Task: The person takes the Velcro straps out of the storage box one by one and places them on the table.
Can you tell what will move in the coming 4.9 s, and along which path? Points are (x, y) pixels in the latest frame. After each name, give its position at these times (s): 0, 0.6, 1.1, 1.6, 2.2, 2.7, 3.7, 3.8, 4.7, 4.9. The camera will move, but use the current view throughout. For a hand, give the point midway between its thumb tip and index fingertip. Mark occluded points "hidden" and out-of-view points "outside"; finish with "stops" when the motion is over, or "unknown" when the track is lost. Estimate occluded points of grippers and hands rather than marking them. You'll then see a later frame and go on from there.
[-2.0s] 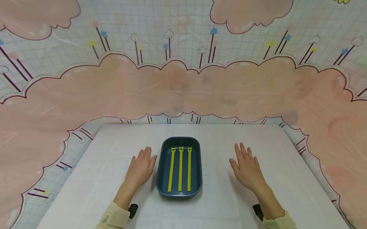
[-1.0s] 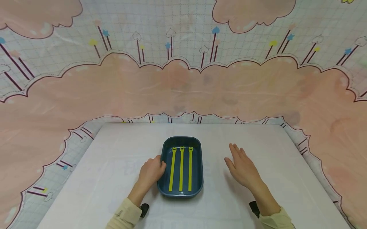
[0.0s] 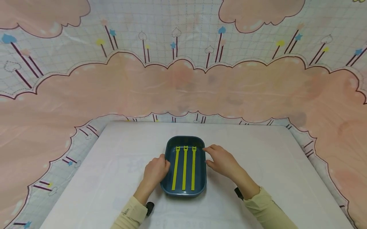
yellow Velcro strap: (194, 169) (194, 169) (194, 169) (197, 170) (199, 169) (199, 169) (198, 163) (200, 162) (208, 157) (210, 159)
right hand: (201, 157) (189, 161) (188, 164) (189, 165) (190, 168) (190, 168) (193, 161) (194, 159) (203, 156) (205, 156)

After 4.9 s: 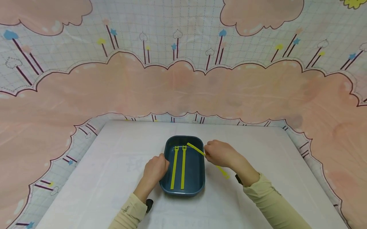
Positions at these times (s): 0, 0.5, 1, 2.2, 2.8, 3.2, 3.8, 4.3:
yellow Velcro strap: (209, 159) (211, 158) (213, 159) (215, 172) stops
right hand: (204, 156) (208, 154) (211, 157) (212, 167) (212, 167) (212, 165) (206, 154) (198, 154)

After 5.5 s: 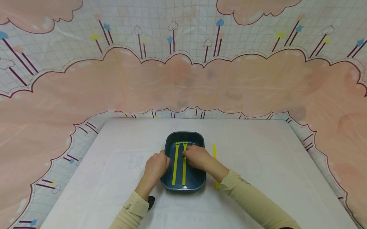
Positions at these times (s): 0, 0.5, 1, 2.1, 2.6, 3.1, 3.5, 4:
yellow Velcro strap: (185, 163) (186, 165) (191, 167) (194, 167) (194, 163) (203, 152) (213, 147) (225, 152)
right hand: (182, 158) (181, 160) (185, 162) (189, 162) (190, 157) (199, 151) (210, 148) (223, 153)

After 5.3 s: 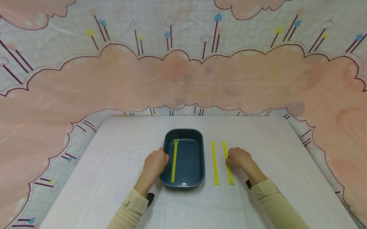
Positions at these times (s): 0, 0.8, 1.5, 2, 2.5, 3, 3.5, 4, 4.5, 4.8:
yellow Velcro strap: (174, 161) (174, 161) (174, 161) (174, 161) (174, 161) (174, 161) (181, 164) (186, 167) (187, 165) (188, 159)
right hand: (225, 161) (213, 148) (195, 146) (184, 151) (174, 155) (171, 157) (175, 158) (180, 162) (181, 160) (183, 155)

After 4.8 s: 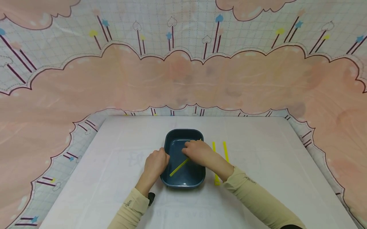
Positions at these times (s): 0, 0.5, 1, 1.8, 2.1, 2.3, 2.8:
yellow Velcro strap: (189, 158) (194, 150) (203, 146) (228, 151) (236, 156) (237, 161) (238, 162)
right hand: (183, 155) (191, 148) (199, 145) (226, 149) (232, 152) (233, 155) (235, 157)

